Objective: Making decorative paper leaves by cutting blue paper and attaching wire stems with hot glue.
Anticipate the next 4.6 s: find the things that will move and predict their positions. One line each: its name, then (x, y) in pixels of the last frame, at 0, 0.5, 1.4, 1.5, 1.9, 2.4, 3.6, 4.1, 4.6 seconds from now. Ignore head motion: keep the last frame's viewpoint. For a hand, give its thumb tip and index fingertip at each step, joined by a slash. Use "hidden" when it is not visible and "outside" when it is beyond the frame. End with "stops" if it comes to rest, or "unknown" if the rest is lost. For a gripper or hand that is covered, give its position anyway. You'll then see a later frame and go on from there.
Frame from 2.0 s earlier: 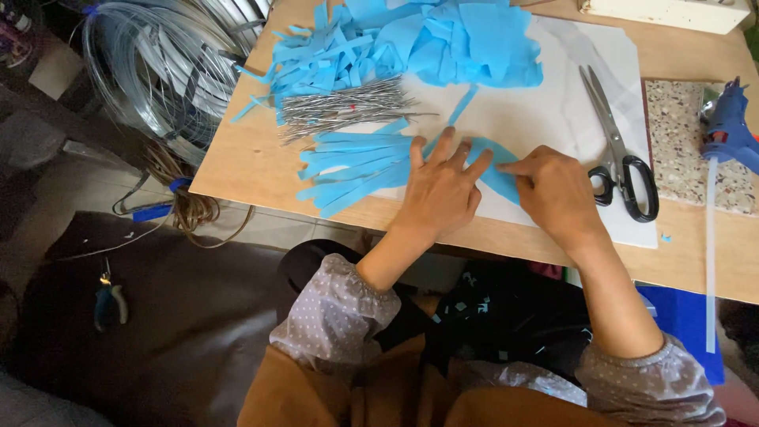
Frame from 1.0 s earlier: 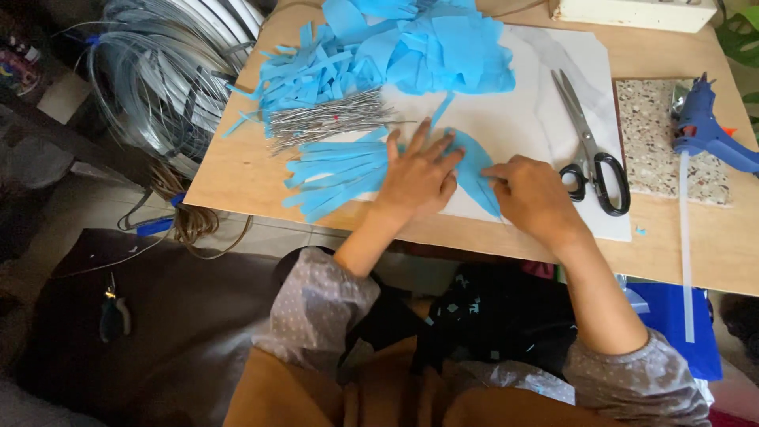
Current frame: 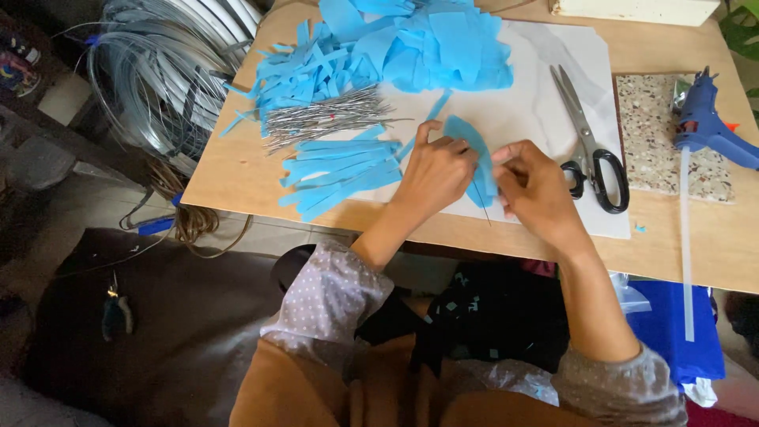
narrow blue paper strip: (479, 160) (488, 159) (493, 157) (497, 157) (487, 141) (466, 127) (475, 132) stops
blue hot glue gun: (702, 121) (702, 121) (702, 121) (702, 121) (704, 120) (756, 108) (541, 157) (543, 157) (542, 165)
left hand: (467, 160)/(468, 162) (466, 156)/(468, 155) (471, 157)/(470, 157) (472, 153)/(469, 156) (469, 146)/(469, 143) (465, 136)/(455, 148) (462, 140)/(462, 136) stops
right hand: (503, 171)/(498, 161) (495, 211)/(494, 207) (501, 223)/(501, 206) (536, 217)/(536, 192) (732, 166)/(741, 113) (743, 133)/outside (526, 170)/(552, 177) (531, 171)/(561, 178) (531, 182)/(583, 209)

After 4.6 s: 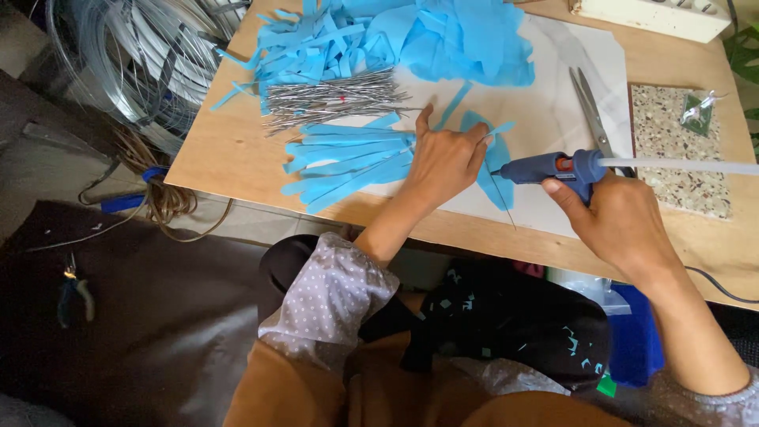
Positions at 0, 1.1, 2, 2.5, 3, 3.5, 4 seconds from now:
blue hot glue gun: (565, 170) (573, 180) (581, 194) (589, 198) (586, 204) (589, 211) (612, 227)
right hand: (552, 186)/(601, 217) (560, 196)/(610, 230) (569, 211)/(622, 251) (578, 214)/(637, 257) (577, 221)/(636, 261) (579, 228)/(638, 273) (606, 246)/(617, 226)

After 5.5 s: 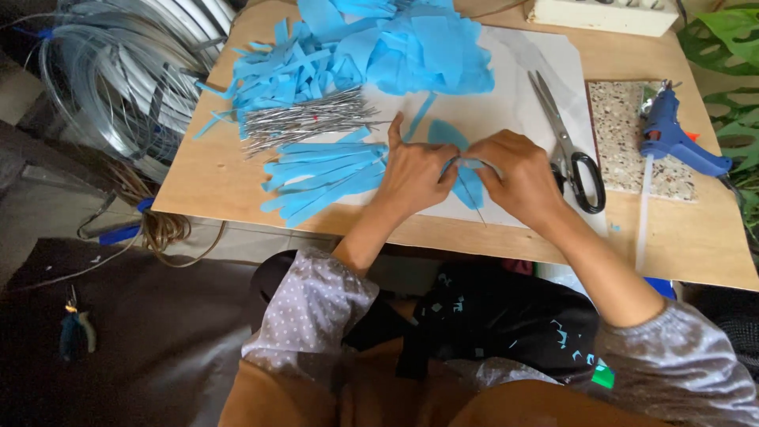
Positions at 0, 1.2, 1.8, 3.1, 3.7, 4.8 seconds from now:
narrow blue paper strip: (466, 164) (467, 183) (464, 186) stops
left hand: (449, 161)/(453, 156) (434, 166)/(453, 171) (436, 166)/(455, 170) (442, 183)/(459, 186) (436, 193)/(455, 197) (441, 166)/(456, 144)
right hand: (479, 162)/(465, 158) (485, 192)/(473, 194) (484, 200)/(469, 200) (478, 212)/(471, 209) (478, 221)/(472, 215) (483, 221)/(473, 219)

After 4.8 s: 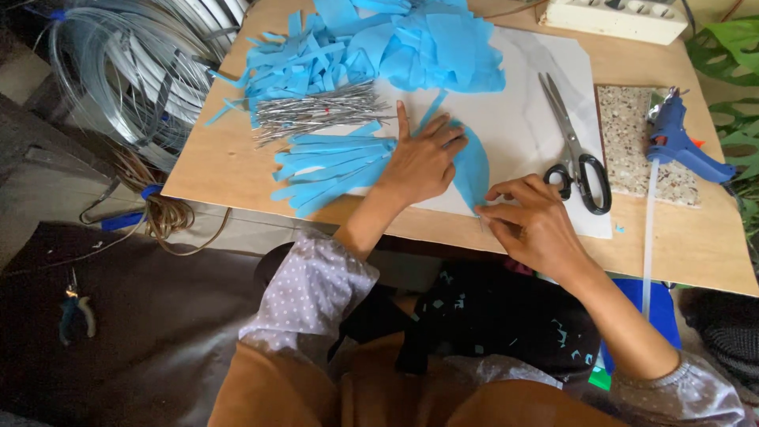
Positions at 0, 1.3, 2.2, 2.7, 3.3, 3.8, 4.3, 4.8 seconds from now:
blue paper leaf: (470, 164) (511, 230) (466, 260) (450, 270) (444, 273) (449, 290) (436, 295) (436, 300)
thin wire stem: hidden (556, 219) (485, 221) (447, 229) (454, 231) (480, 262) (481, 275) (482, 287)
narrow blue paper strip: (473, 184) (551, 233) (487, 224) (450, 232) (467, 249) (481, 264) (469, 269) hidden
black-handled scissors: (574, 146) (574, 146) (577, 140) (603, 149) (580, 302) (523, 313) (515, 324) (508, 330)
left hand: (447, 161)/(462, 141) (549, 230)/(547, 228) (475, 246)/(474, 229) (450, 256)/(452, 215) (451, 256)/(456, 234) (464, 282)/(464, 247) (450, 286)/(415, 208) (457, 296)/(427, 201)
right hand: (488, 216)/(479, 214) (570, 212)/(557, 222) (577, 182)/(596, 173) (601, 191)/(617, 165) (642, 398)/(576, 296) (583, 392)/(517, 321) (594, 395)/(514, 328) (535, 348)/(514, 341)

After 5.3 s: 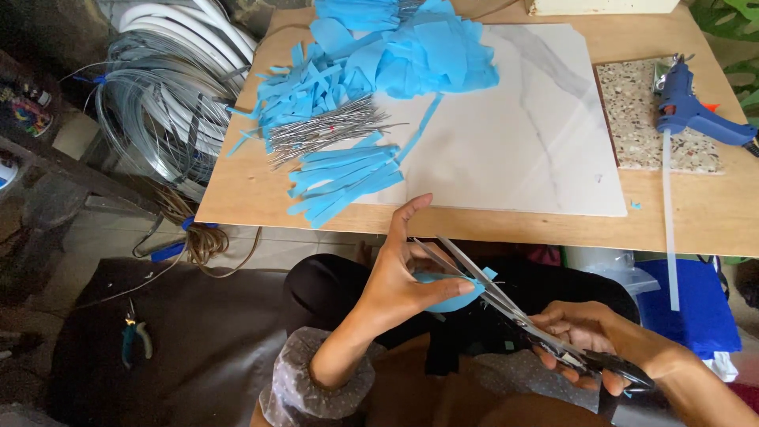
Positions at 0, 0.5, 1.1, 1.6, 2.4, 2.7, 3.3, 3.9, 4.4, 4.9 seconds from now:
blue paper leaf: (448, 293) (446, 293) (435, 295) (448, 304) (483, 291) (485, 323) (476, 328) stops
thin wire stem: (489, 285) (487, 284) (468, 257) (474, 258) (494, 259) (501, 259) (495, 266) stops
black-handled scissors: (531, 327) (531, 328) (546, 298) (561, 294) (528, 256) (526, 255) (564, 285) (561, 290) (563, 296) (564, 296)
left hand: (466, 291)/(429, 196) (463, 290)/(424, 196) (455, 275)/(443, 231) (458, 276)/(462, 267) (501, 295)/(494, 282) (485, 298)/(479, 269) (488, 301)/(492, 274) (486, 305)/(499, 277) (487, 310)/(498, 284) (484, 307)/(494, 282)
right hand: (618, 387)/(528, 328) (590, 376)/(525, 330) (577, 357)/(544, 291) (616, 350)/(556, 287) (494, 316)/(527, 269) (502, 315)/(517, 264) (572, 316)/(572, 267) (599, 327)/(569, 275) (606, 327)/(571, 279) (606, 335)/(574, 280)

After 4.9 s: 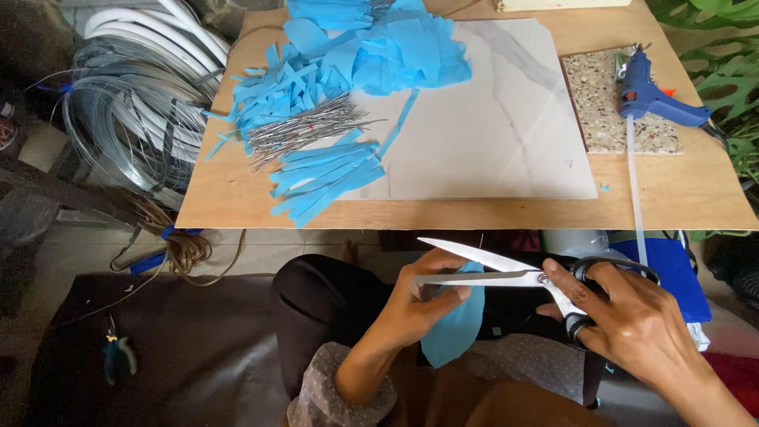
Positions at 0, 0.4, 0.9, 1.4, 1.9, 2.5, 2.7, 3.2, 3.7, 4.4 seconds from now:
blue paper leaf: (454, 316) (456, 316) (456, 317) (447, 299) (418, 261) (422, 250) (439, 203) (416, 121) hidden hidden
thin wire stem: (479, 255) (480, 257) (480, 254) (463, 246) (476, 320) (478, 304) hidden hidden hidden hidden
black-handled scissors: (541, 279) (542, 280) (543, 279) (644, 199) (552, 122) (541, 130) (541, 130) (541, 130) (541, 130) hidden
left hand: (466, 294)/(474, 270) (467, 295)/(474, 271) (468, 295)/(479, 269) (455, 281)/(459, 243) (452, 294)/(450, 305) (457, 281)/(451, 286) (431, 284)/(414, 276) (496, 263)/(504, 264) (465, 303)/(462, 300) (468, 300)/(465, 300)
right hand: (582, 313)/(549, 262) (585, 317)/(553, 263) (588, 319)/(555, 266) (602, 261)/(662, 188) (558, 160)/(565, 137) (476, 297)/(462, 281) (484, 248)/(480, 239) (474, 177)/(470, 171) outside outside

